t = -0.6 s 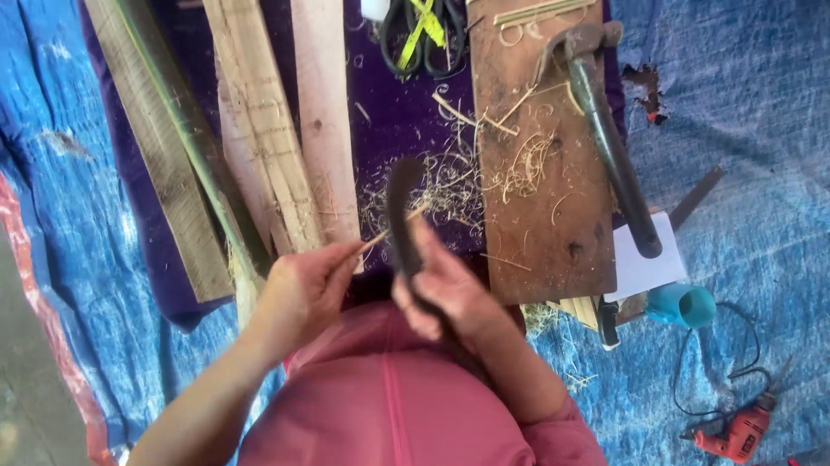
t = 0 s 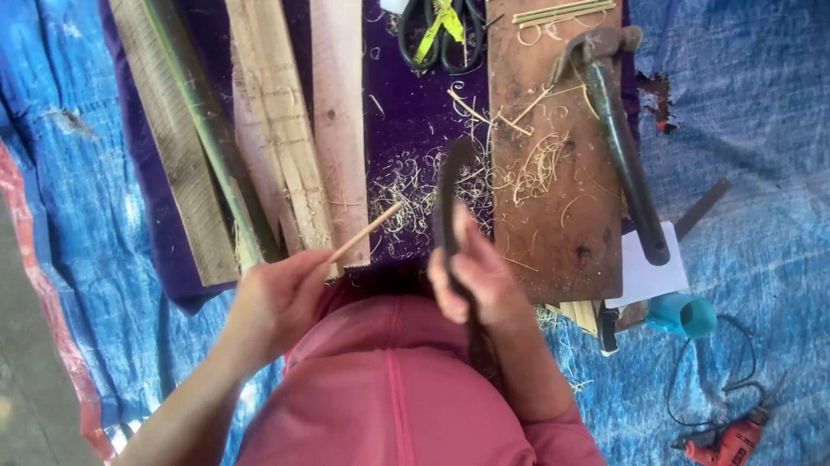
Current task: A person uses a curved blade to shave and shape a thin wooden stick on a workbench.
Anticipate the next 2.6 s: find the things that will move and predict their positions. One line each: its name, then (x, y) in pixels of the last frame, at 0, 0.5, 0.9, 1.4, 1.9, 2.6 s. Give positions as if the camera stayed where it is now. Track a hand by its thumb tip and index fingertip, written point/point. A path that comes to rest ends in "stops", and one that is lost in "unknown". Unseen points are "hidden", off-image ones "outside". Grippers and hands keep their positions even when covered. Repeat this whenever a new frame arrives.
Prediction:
curved dark blade: (449, 243) (468, 245) (401, 262) (459, 242) (384, 268) (402, 265)
thin wooden stick: (362, 234) (368, 235) (412, 234) (376, 241) (403, 230) (374, 254)
left hand: (326, 273)/(341, 263) (329, 272)/(350, 271) (363, 264)/(373, 276) (335, 262)/(349, 294) (375, 246)/(386, 258) (363, 265)/(392, 252)
right hand: (452, 259)/(450, 199) (466, 253)/(460, 197) (409, 287)/(389, 238) (452, 254)/(446, 198) (398, 293)/(383, 225) (408, 286)/(419, 212)

